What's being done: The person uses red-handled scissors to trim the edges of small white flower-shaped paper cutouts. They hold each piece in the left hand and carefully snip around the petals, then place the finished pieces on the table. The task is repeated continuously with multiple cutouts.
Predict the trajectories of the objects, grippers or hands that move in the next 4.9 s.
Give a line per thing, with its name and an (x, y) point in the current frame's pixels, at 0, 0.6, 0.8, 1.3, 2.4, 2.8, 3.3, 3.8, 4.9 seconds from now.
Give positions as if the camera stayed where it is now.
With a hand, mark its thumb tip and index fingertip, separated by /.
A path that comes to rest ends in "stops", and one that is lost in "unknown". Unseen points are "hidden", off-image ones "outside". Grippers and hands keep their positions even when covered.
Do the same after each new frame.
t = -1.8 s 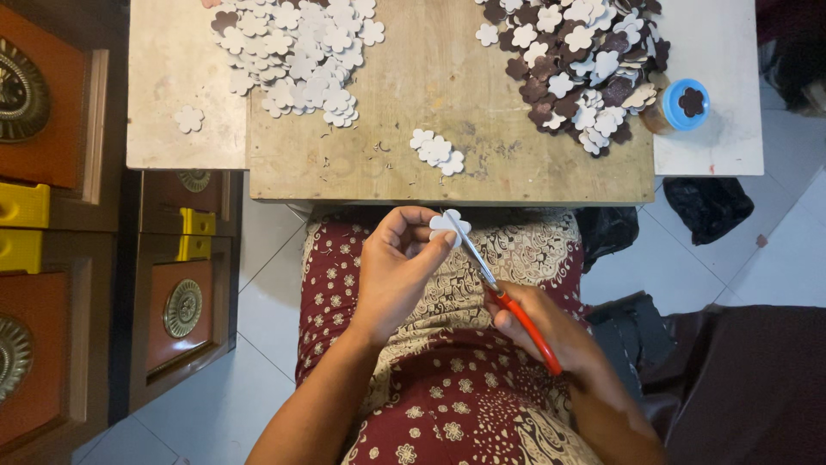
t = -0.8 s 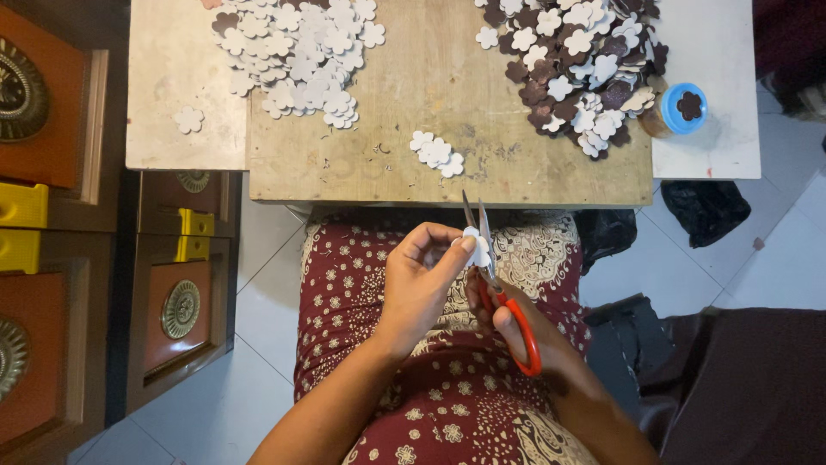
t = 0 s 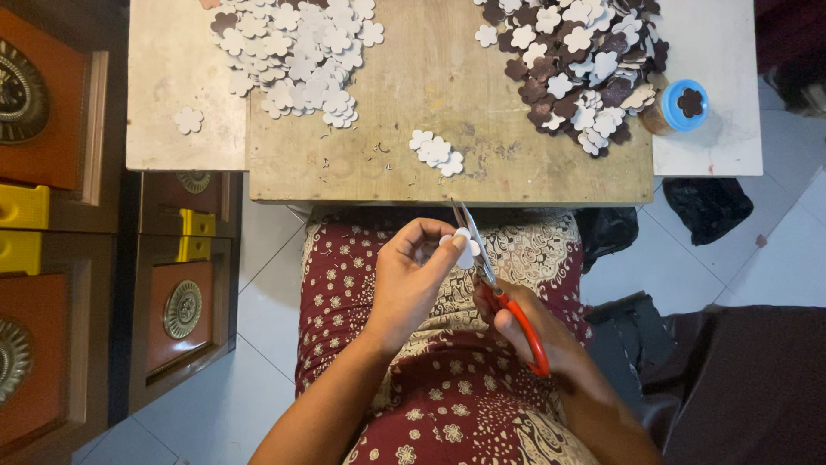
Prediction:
white flower cutout with brown back: (461, 248) (464, 250) (462, 252) (459, 252) (452, 237) (454, 241) (450, 240) (446, 237) (453, 242)
left hand: (457, 242)/(457, 239) (466, 244)/(463, 240) (463, 244)/(463, 239) (462, 245)/(460, 240) (460, 240)/(452, 224) (465, 246)/(457, 230) (460, 246)/(451, 224) (452, 244)/(441, 222) (455, 247)/(448, 225)
right hand: (506, 320)/(484, 314) (509, 318)/(474, 296) (512, 318)/(481, 311) (511, 317)/(477, 303) (503, 311)/(490, 315) (504, 311)/(473, 302) (507, 314)/(488, 314) (506, 318)/(495, 325) (505, 319)/(473, 293)

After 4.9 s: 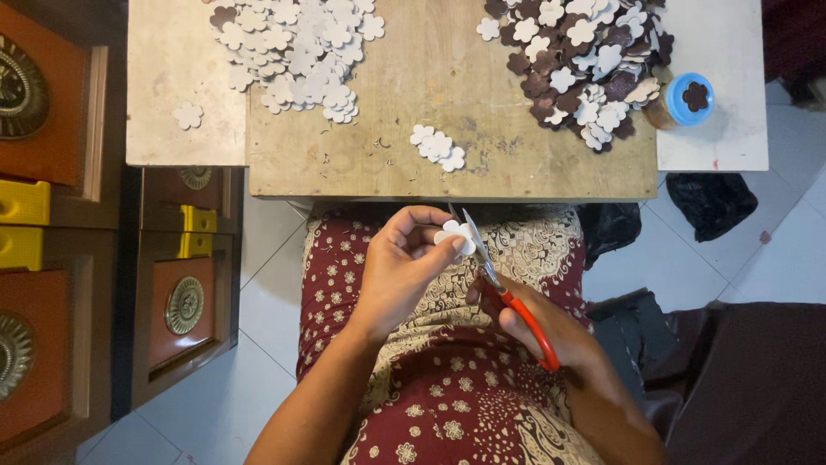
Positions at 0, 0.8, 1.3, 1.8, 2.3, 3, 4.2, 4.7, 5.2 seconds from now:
red-handled scissors: (502, 292) (499, 288) (498, 289) (501, 289) (507, 278) (481, 276) (474, 264) (478, 266) (486, 267)
white flower cutout with brown back: (454, 238) (476, 244) (478, 243) (472, 246) (458, 241) (427, 225) (423, 217) (426, 217) (431, 221)
left hand: (457, 243)/(449, 221) (476, 244)/(472, 248) (478, 245)/(471, 253) (470, 247)/(468, 249) (458, 241)/(453, 239) (430, 225)/(408, 214) (431, 217)/(412, 203) (434, 217)/(416, 204) (440, 223)/(424, 209)
right hand: (506, 315)/(474, 289) (508, 310)/(473, 300) (507, 314)/(478, 298) (507, 314)/(482, 302) (509, 300)/(500, 308) (477, 297)/(451, 284) (485, 282)/(459, 289) (480, 283)/(467, 290) (498, 287)/(460, 268)

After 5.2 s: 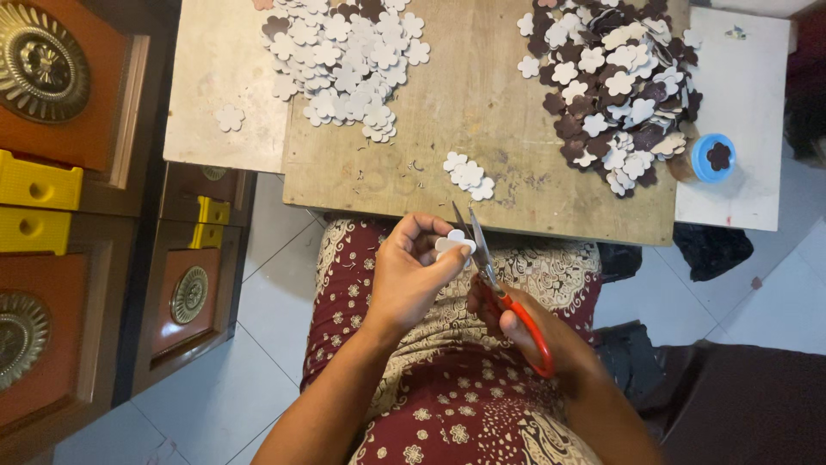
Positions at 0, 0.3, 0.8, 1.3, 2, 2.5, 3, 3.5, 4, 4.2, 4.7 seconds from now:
white flower cutout with brown back: (454, 245) (453, 247) (455, 248) (453, 247) (449, 246) (451, 244) (453, 245) (456, 245) (466, 249) (466, 246) (476, 247)
left hand: (463, 249)/(448, 233) (463, 254)/(450, 234) (464, 254)/(450, 234) (461, 255)/(450, 235) (448, 252)/(437, 234) (443, 247)/(428, 227) (444, 246)/(429, 226) (448, 246)/(435, 227) (458, 252)/(443, 234) (456, 252)/(444, 234) (473, 253)/(467, 249)
right hand: (514, 318)/(472, 290) (514, 321)/(476, 291) (508, 325)/(478, 297) (512, 326)/(502, 325) (515, 334)/(505, 332) (516, 333)/(510, 334) (515, 335)/(513, 336) (523, 335)/(496, 333) (519, 331)/(493, 324) (518, 330)/(500, 328) (525, 323)/(485, 316)

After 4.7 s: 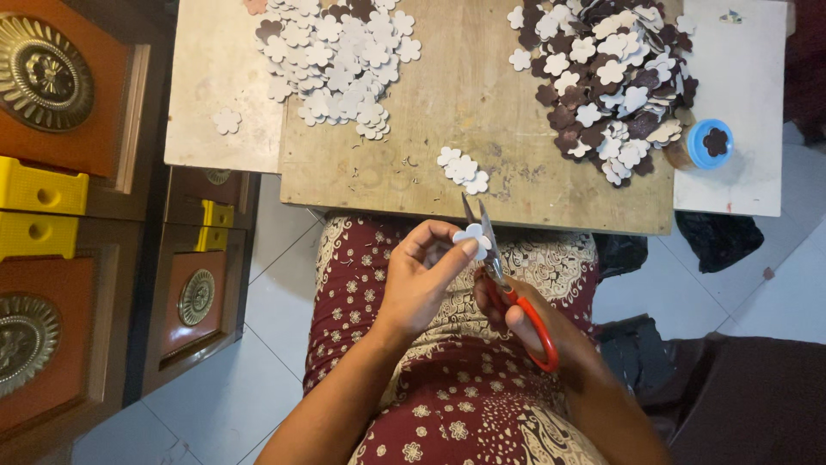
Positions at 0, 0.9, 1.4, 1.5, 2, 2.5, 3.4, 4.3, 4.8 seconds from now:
red-handled scissors: (503, 288) (504, 285) (553, 234) (554, 233) (554, 233) (553, 227) (547, 253) (525, 265) (507, 278)
white flower cutout with brown back: (472, 240) (473, 239) (485, 250) (486, 250) (480, 245) (482, 256) hidden hidden hidden
white flower cutout with brown back: (462, 169) (462, 169) (462, 169) (462, 169) (462, 169) (462, 169) (462, 169) (477, 182) (468, 232)
left hand: (469, 246)/(464, 242) (472, 246)/(466, 248) (482, 257)/(475, 260) (477, 254)/(478, 254) (470, 246)/(469, 222) (439, 227)/(464, 215) (405, 123)/(388, 83) (472, 186)/(466, 169) (462, 236)/(460, 223)
right hand: (521, 314)/(484, 310) (509, 307)/(484, 306) (503, 257)/(499, 251) (506, 258)/(505, 249) (507, 257)/(503, 243) (506, 250)/(504, 244) (515, 265)/(513, 267) (519, 282)/(490, 257) (511, 301)/(469, 276)

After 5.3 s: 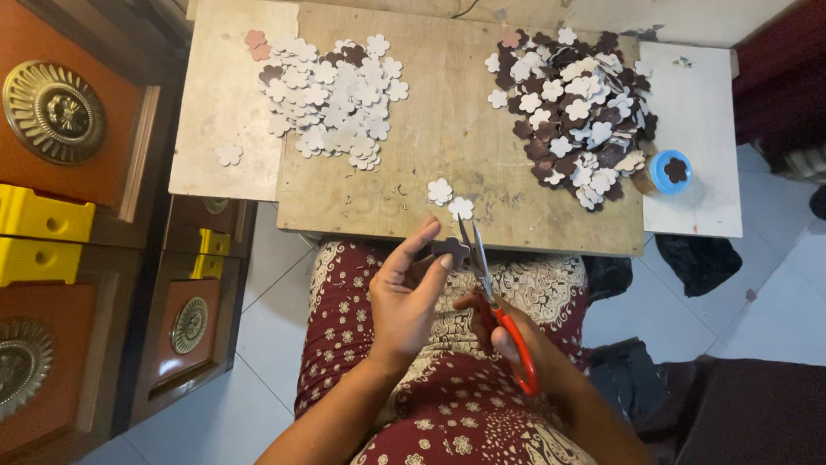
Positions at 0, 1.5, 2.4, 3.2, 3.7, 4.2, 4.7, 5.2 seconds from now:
red-handled scissors: (494, 307) (509, 273) (500, 325) (506, 336) (509, 340) (501, 333) stops
white flower cutout with brown back: (450, 252) (361, 196) stops
white flower cutout: (461, 208) (463, 216) (462, 282) (465, 287) (458, 289) (454, 271) (461, 272) (461, 274)
left hand: (442, 262)/(435, 232) (456, 223)/(456, 202) (466, 281)/(460, 263) (469, 289)/(466, 267) (463, 292)/(451, 268) (462, 278)/(444, 247) (468, 279)/(451, 252) (470, 280)/(453, 252)
right hand: (500, 330)/(457, 306) (494, 304)/(519, 297) (504, 346)/(471, 317) (511, 352)/(485, 323) (521, 363)/(494, 359) (501, 351)/(484, 356) (512, 346)/(461, 330) (511, 350)/(470, 316)

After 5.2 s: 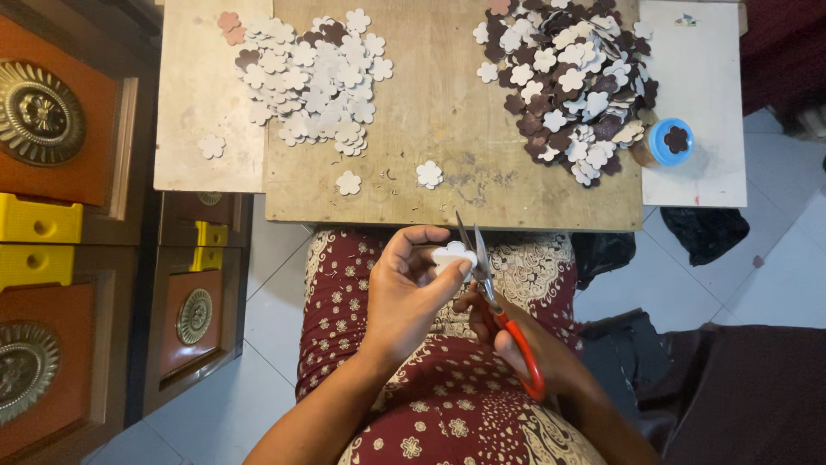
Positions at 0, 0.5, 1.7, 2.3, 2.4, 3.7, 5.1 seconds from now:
white flower cutout: (454, 258) (455, 258) (444, 256) (443, 256) (441, 256) (471, 259) (472, 263)
left hand: (462, 265)/(445, 237) (462, 265)/(447, 236) (447, 262)/(431, 230) (436, 259)/(419, 225) (434, 258)/(415, 222) (464, 264)/(452, 253) (467, 269)/(455, 257)
right hand: (505, 334)/(466, 299) (509, 332)/(476, 299) (514, 343)/(498, 346) (514, 346)/(502, 350) (515, 347)/(504, 351) (509, 330)/(468, 323) (513, 333)/(476, 324)

